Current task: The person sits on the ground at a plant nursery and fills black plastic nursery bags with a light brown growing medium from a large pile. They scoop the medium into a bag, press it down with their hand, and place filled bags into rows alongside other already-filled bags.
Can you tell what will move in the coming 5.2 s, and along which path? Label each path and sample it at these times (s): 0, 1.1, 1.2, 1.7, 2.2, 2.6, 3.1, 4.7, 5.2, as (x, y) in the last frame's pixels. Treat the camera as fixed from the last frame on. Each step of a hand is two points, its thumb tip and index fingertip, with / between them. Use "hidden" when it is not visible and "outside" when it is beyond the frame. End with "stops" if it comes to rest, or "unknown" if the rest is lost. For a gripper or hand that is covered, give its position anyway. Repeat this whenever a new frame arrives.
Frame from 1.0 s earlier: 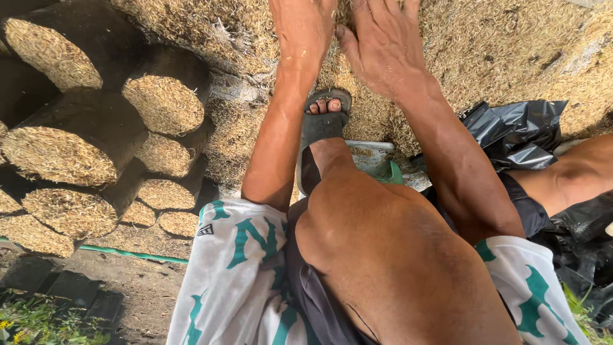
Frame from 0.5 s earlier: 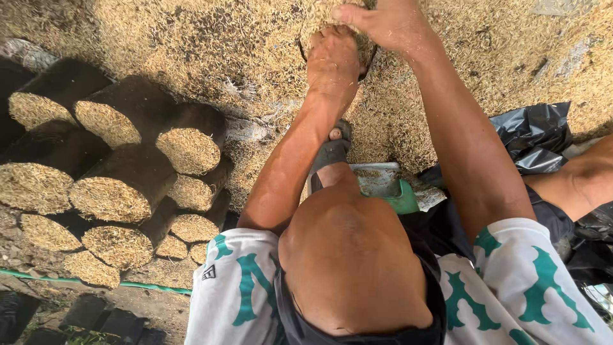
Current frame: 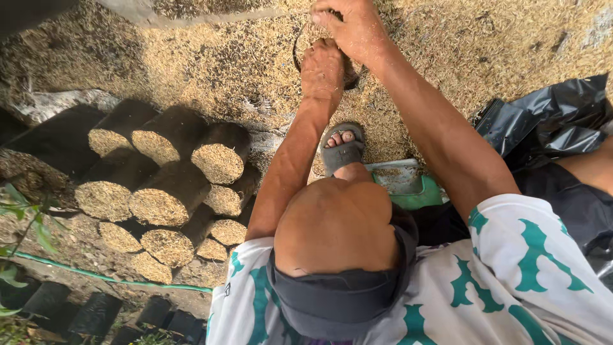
black nursery bag filled with growing medium: (325, 54) (327, 38) (328, 37) (326, 44) (339, 43) (339, 43) (339, 26) (274, 235) hidden
left hand: (329, 68)/(329, 49) (329, 57)/(319, 35) (337, 56)/(323, 41) (317, 54)/(296, 38) (347, 58)/(325, 21) (354, 64)/(343, 38) (343, 34)/(316, 26) (252, 224)/(245, 229) (317, 154)/(308, 141)
right hand: (319, 16)/(324, 14) (411, 86)/(436, 70) (414, 98)/(429, 81) (362, 10)/(360, 4) (396, 62)/(410, 25) (396, 49)/(402, 35) (376, 56)/(357, 14) (507, 46)/(510, 58) (592, 78)/(609, 78)

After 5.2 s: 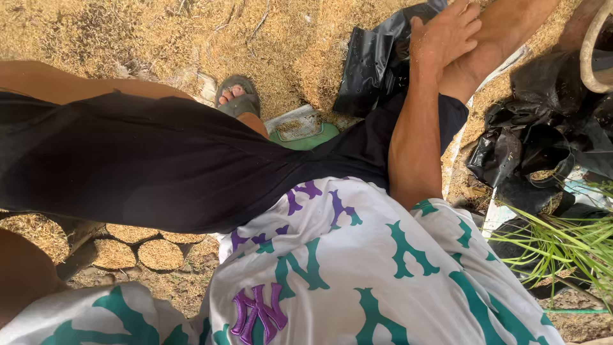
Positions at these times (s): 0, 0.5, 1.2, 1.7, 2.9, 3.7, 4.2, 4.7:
empty black plastic nursery bag: (395, 48) (401, 41) hidden outside outside outside outside outside
left hand: (146, 45)/(135, 34) outside outside outside outside (169, 9)/(161, 12) (142, 17)/(140, 24) (183, 24)/(168, 11)
right hand: (438, 10)/(449, 8) (420, 34)/(428, 28) outside outside outside outside outside outside

